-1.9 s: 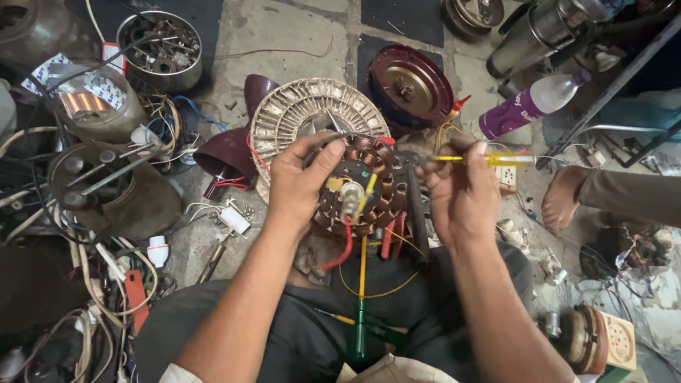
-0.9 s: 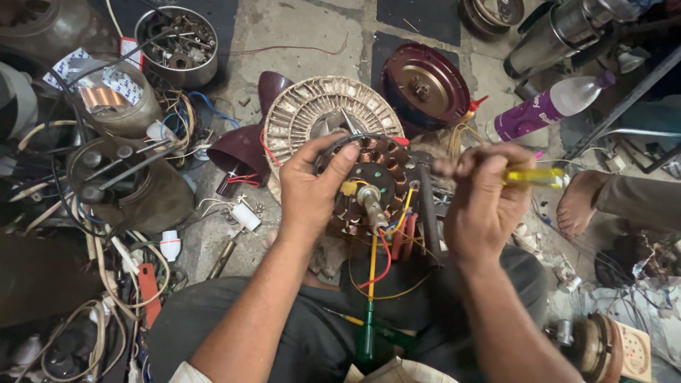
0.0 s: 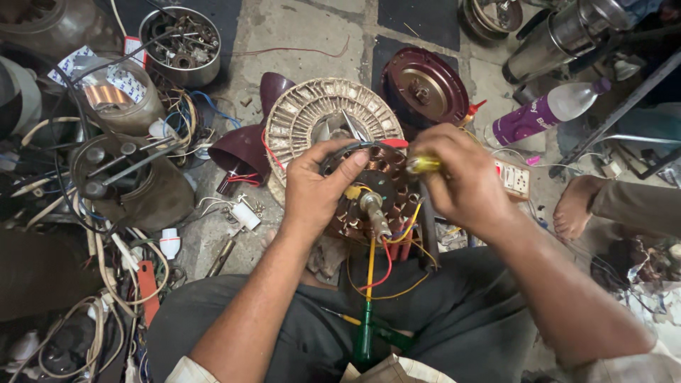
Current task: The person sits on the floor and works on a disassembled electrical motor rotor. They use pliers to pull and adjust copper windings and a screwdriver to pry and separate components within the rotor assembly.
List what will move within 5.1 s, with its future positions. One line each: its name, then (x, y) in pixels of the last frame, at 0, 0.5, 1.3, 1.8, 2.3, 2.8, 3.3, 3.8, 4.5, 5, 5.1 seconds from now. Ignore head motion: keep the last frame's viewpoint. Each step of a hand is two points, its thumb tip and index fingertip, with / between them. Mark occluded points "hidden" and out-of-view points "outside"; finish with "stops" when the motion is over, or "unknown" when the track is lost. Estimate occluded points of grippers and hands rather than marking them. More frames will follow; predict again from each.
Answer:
motor rotor with copper windings: (367, 194) (370, 195) (373, 191) (372, 191) (371, 191) (371, 191) (362, 181) (354, 173) (354, 177) (361, 183) (362, 183)
yellow-handled screwdriver: (422, 165) (453, 147) (433, 174) (453, 169) (428, 171) (436, 177) (430, 177) (427, 176) (462, 185) (457, 194) (455, 197)
left hand: (362, 159)/(360, 146) (365, 161)/(362, 150) (370, 166)/(360, 146) (368, 164)/(360, 146) (371, 167)/(362, 148) (370, 166)/(360, 148) (349, 153)/(338, 136) (337, 146)/(328, 133) (316, 141)/(330, 139) (329, 145)/(338, 136) (329, 144)/(337, 135)
right hand: (428, 167)/(419, 152) (425, 154)/(434, 145) (409, 162)/(416, 154) (423, 166)/(428, 148) (424, 177)/(422, 158) (419, 177)/(419, 172) (391, 174)/(413, 141) (403, 162)/(415, 158) (435, 179)/(430, 168) (424, 186)/(423, 170) (423, 186)/(421, 171)

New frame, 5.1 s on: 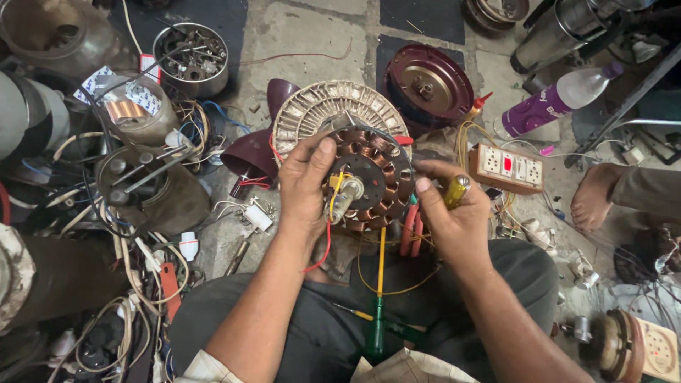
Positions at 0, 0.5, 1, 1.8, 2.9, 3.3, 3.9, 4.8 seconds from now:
yellow-handled screwdriver: (455, 191) (454, 189) (460, 201) (465, 195) (461, 169) (445, 167) (431, 161) (512, 186)
right hand: (422, 182)/(421, 167) (422, 182)/(420, 165) (420, 193)/(423, 175) (422, 192)/(424, 168) (464, 160)/(451, 152) (452, 155)/(431, 150) (438, 145)/(415, 148) (516, 179)/(511, 154)

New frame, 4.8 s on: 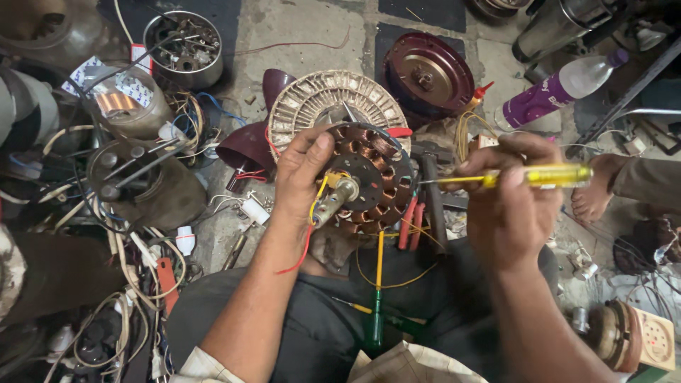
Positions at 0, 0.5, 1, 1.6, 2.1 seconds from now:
yellow-handled screwdriver: (511, 178) (481, 204) (494, 171) (499, 174) (507, 198)
right hand: (515, 171)/(510, 145) (458, 194)/(478, 166) (483, 168)/(481, 149) (498, 171)/(492, 153) (478, 190)/(494, 168)

